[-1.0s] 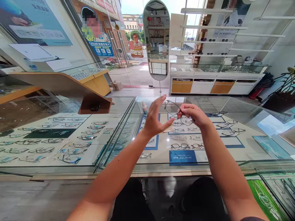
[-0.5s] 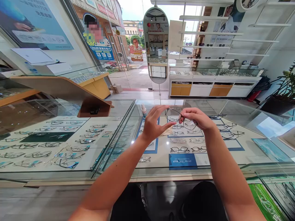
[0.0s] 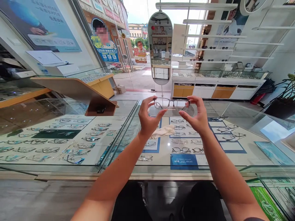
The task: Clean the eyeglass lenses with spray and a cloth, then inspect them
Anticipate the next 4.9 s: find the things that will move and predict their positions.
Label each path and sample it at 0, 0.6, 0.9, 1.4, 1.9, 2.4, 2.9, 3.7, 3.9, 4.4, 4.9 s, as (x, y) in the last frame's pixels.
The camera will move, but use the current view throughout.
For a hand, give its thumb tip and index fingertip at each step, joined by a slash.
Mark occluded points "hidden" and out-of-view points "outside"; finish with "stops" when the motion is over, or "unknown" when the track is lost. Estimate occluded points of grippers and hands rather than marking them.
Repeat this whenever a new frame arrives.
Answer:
thin dark-rimmed eyeglasses: (171, 103) (178, 68) (178, 74) (177, 78) (178, 78) (179, 79) (179, 80) (176, 76) (175, 77) (177, 75) (173, 73)
left hand: (166, 109)/(155, 97) (172, 78)/(159, 62) (169, 83)/(161, 68) (167, 86)/(164, 72) (168, 87)/(164, 73) (170, 86)/(165, 73) (170, 86)/(166, 74) (163, 84)/(159, 72) (163, 84)/(159, 72) (167, 82)/(162, 68) (163, 80)/(159, 68)
right hand: (180, 112)/(187, 99) (191, 79)/(196, 67) (190, 83)/(195, 72) (190, 85)/(195, 76) (191, 87)/(195, 78) (190, 87)/(194, 78) (191, 88)/(194, 78) (187, 85)/(193, 75) (187, 85)/(193, 75) (190, 84)/(195, 74) (186, 82)/(190, 71)

